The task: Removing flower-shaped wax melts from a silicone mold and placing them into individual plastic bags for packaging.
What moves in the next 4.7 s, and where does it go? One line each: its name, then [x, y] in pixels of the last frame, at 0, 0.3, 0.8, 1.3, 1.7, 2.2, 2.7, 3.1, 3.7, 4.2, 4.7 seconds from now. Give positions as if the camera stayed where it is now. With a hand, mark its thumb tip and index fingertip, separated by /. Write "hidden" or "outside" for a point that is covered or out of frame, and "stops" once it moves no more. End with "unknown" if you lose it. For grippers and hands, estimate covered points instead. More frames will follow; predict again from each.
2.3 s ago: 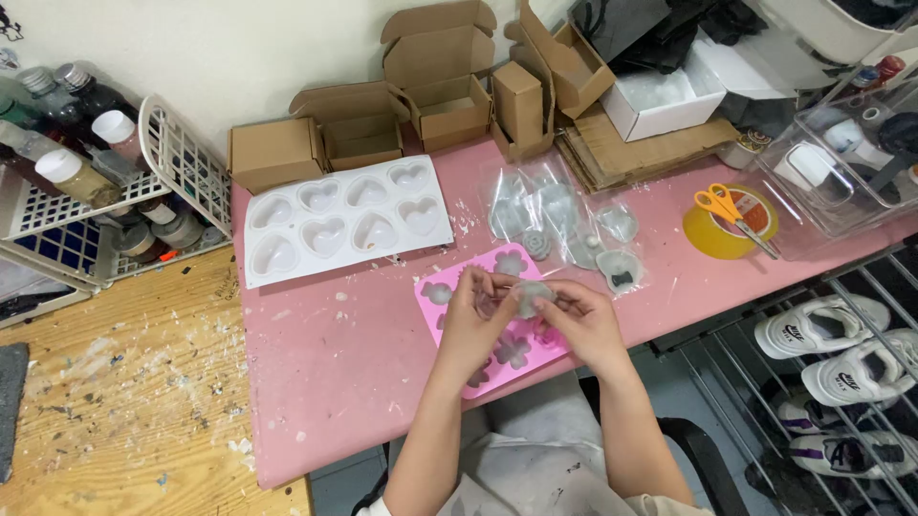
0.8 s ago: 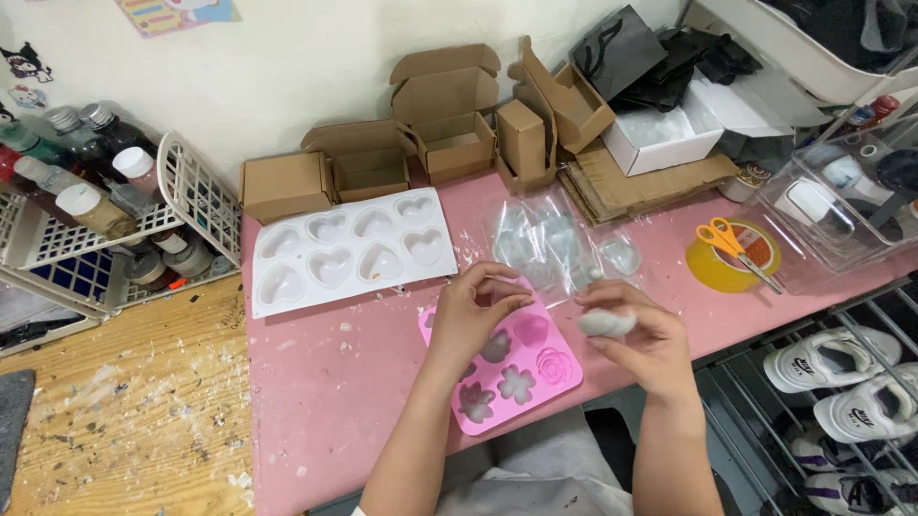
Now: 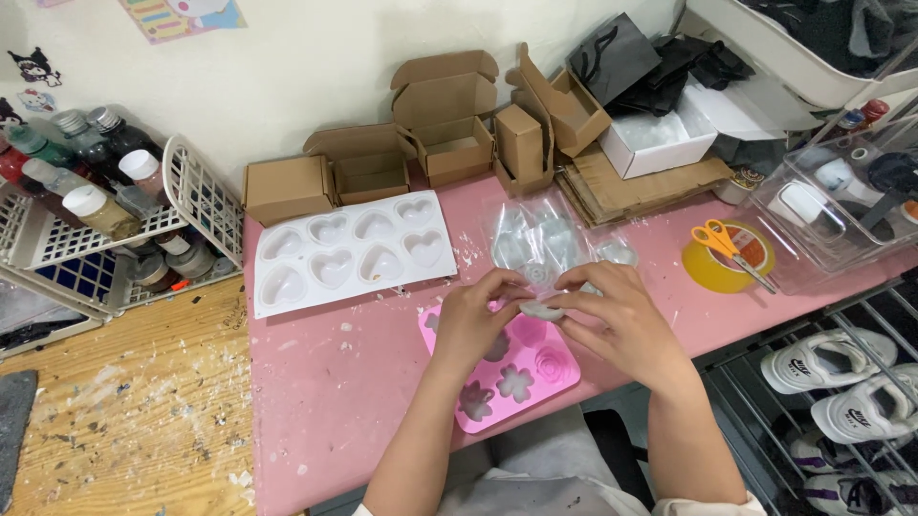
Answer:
rounded gray wax melt: [542, 308] [543, 316] [567, 305] [559, 314] [570, 345] [589, 326] [560, 265] [554, 280] [548, 295] [544, 306] [537, 298]
small clear plastic bag: [536, 284] [539, 286] [564, 293] [555, 286] [556, 296] [557, 297] [552, 289] [550, 292] [547, 297] [541, 304] [537, 304]
left hand: [523, 305]/[520, 283] [528, 316]/[529, 279] [546, 295]/[564, 288] [543, 313]/[539, 301] [543, 326]/[540, 313] [535, 312]/[536, 305] [539, 312]/[535, 300] [539, 314]/[534, 305] [541, 305]/[540, 294] [536, 300]/[535, 291] [536, 294]/[535, 287]
right hand: [563, 330]/[551, 305] [563, 335]/[555, 314] [589, 324]/[579, 302] [581, 326]/[565, 310] [591, 354]/[571, 337] [607, 340]/[589, 320] [578, 288]/[579, 256] [569, 294]/[559, 269] [560, 289]/[550, 277] [562, 292]/[565, 285] [560, 319]/[553, 276]

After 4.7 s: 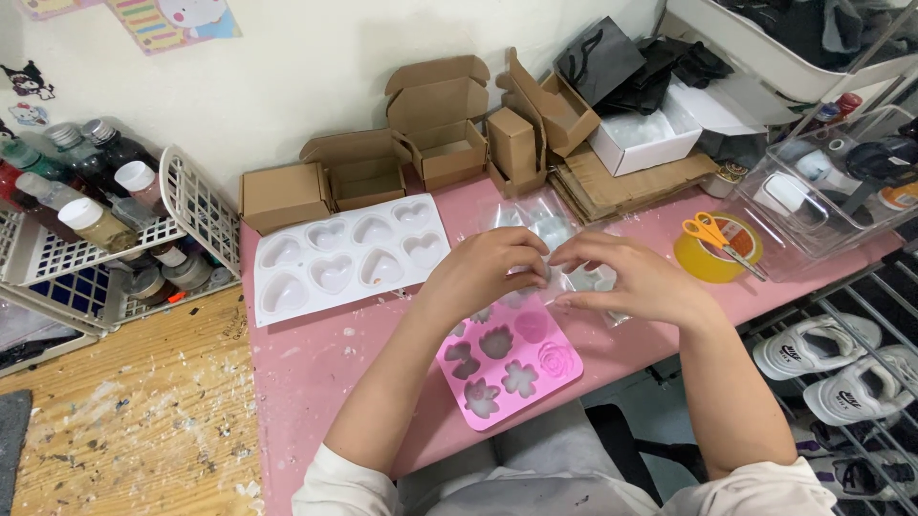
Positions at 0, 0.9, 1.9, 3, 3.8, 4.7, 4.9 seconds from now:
rounded gray wax melt: [539, 288] [545, 286] [556, 281] [571, 275] [561, 265] [575, 276] [577, 277]
small clear plastic bag: [539, 294] [540, 294] [556, 284] [572, 280] [571, 282] [583, 292] [587, 292]
left hand: [538, 284]/[537, 278] [549, 278]/[542, 264] [555, 323]/[557, 264] [558, 290]/[555, 283] [547, 270]/[545, 252] [574, 259]/[569, 258] [577, 253]/[570, 250]
right hand: [563, 307]/[554, 266] [572, 297]/[553, 261] [572, 294]/[561, 253] [600, 280]/[573, 236] [597, 291]/[585, 276] [599, 309]/[613, 287] [611, 305]/[629, 284]

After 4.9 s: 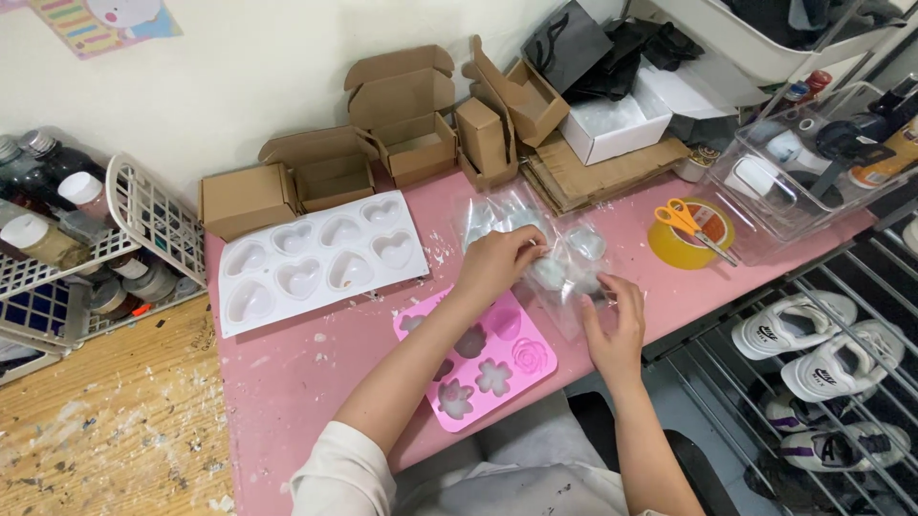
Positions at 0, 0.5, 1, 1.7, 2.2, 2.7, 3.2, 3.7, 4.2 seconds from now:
rounded gray wax melt: [546, 274] [552, 260] [550, 266] [553, 283] [550, 276] [528, 265] [517, 267] stops
small clear plastic bag: [556, 290] [563, 277] [559, 281] [557, 288] [554, 285] [544, 274] [527, 264] stops
left hand: [546, 250]/[539, 246] [553, 239]/[546, 234] [546, 245]/[544, 246] [559, 258]/[552, 250] [555, 265]/[537, 212] [518, 249]/[517, 244] [495, 230]/[495, 217] [441, 342]/[441, 301] [432, 309]/[433, 293]
right hand: [583, 300]/[600, 278] [591, 296]/[582, 273] [592, 292]/[581, 275] [593, 289]/[571, 264] [582, 292]/[580, 270] [592, 291]/[600, 272] [541, 309]/[539, 290] [607, 129]/[626, 111] [608, 116]/[611, 111]

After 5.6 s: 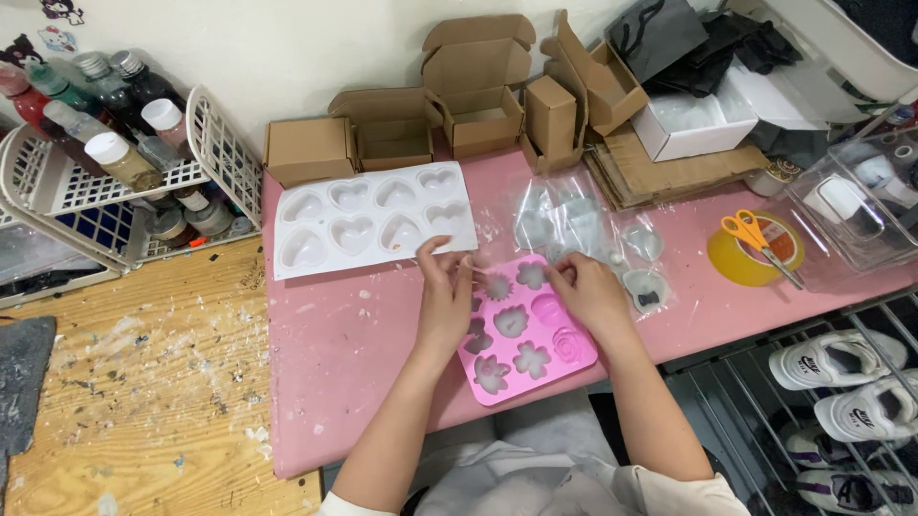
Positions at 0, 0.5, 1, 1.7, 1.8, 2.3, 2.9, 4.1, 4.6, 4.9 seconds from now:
gray five-petal flower wax melt: [532, 275] [528, 273] [529, 280] [530, 280] [531, 281] [531, 280] [527, 292] [529, 287] [532, 304] [521, 268]
small clear plastic bag: [509, 269] [497, 265] [533, 250] [529, 236] [530, 233] [534, 235] [530, 239] [530, 237] [566, 266] [533, 227]
left hand: [469, 263]/[466, 248] [494, 268]/[465, 223] [523, 259]/[520, 255] [524, 256]/[513, 256] [522, 256]/[513, 256] [520, 254]/[512, 252] [521, 261]/[512, 259] [522, 261]/[522, 261] [540, 317]/[526, 284] [521, 263]/[512, 259]

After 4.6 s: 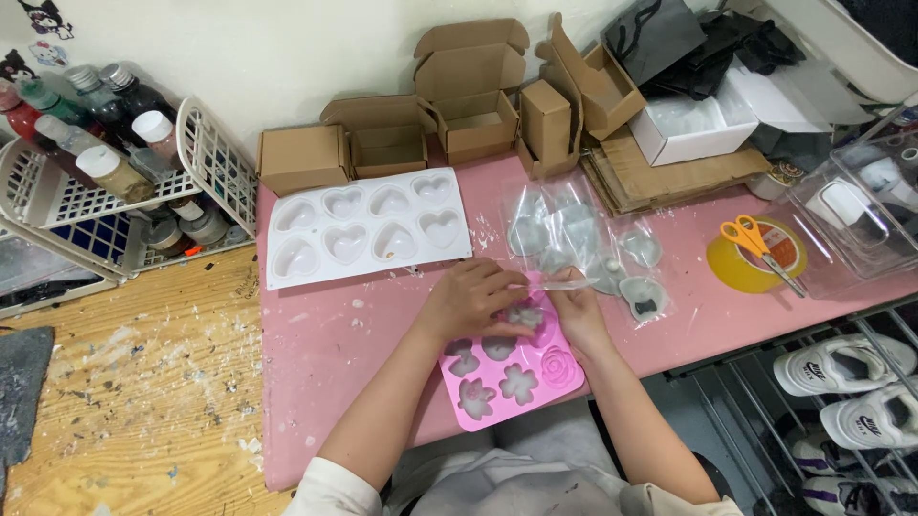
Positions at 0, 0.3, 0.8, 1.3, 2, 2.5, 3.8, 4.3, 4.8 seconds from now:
gray five-petal flower wax melt: [525, 314] [512, 277] [495, 258] [501, 260] [547, 275] [547, 281] [567, 302] [570, 305] [560, 304]
small clear plastic bag: [556, 277] [523, 237] [494, 214] [500, 212] [525, 229] [536, 236] [562, 262] [553, 249] [549, 250]
left hand: [531, 329]/[516, 296] [511, 274]/[502, 269] [478, 242]/[487, 254] [482, 240]/[495, 256] [510, 265]/[526, 269] [530, 280]/[532, 273] [553, 308]/[551, 285] [526, 295]/[537, 273] [544, 306]/[551, 286]
right hand: [546, 283]/[549, 284] [545, 282]/[549, 283] [530, 288]/[548, 274] [550, 277]/[554, 261] [554, 300]/[560, 264] [547, 309]/[573, 262] [570, 294]/[553, 275] [592, 280]/[555, 264] [583, 284]/[558, 271]

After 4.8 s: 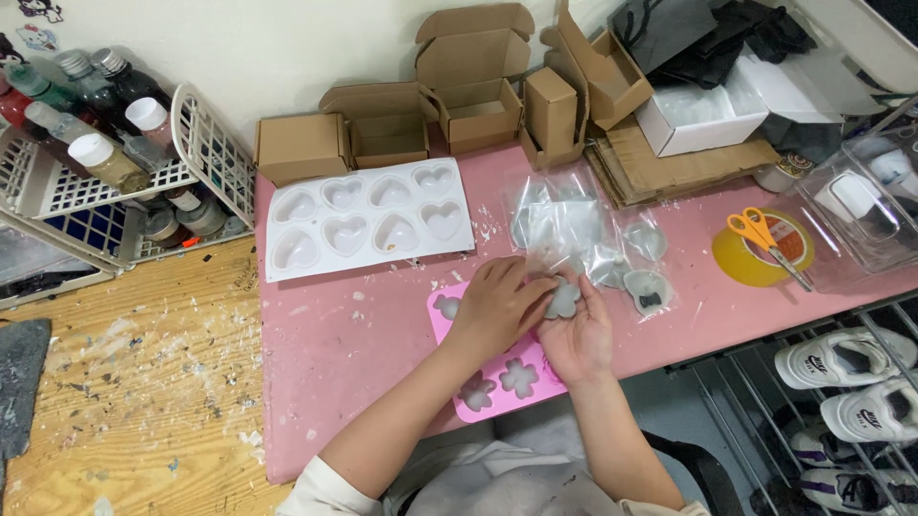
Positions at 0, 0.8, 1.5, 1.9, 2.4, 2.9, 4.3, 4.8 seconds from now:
gray five-petal flower wax melt: [562, 298] [554, 305] [550, 307] [548, 307] [573, 305] [584, 300] [605, 208] [610, 205]
small clear plastic bag: [552, 244] [550, 242] [555, 251] [555, 251] [542, 231] [549, 246] [549, 226] [552, 220]
left hand: [546, 301]/[554, 281] [541, 305]/[538, 293] [545, 307]/[548, 300] [544, 301]/[545, 295] [523, 272]/[519, 263] [529, 285]/[513, 243] [543, 228]/[524, 188] [542, 215]/[537, 186]
right hand: [587, 278]/[561, 264] [574, 282]/[558, 273] [568, 282]/[548, 278] [567, 282]/[547, 276] [583, 281]/[566, 267] [560, 287]/[554, 282] [575, 208]/[572, 203] [571, 212]/[576, 187]

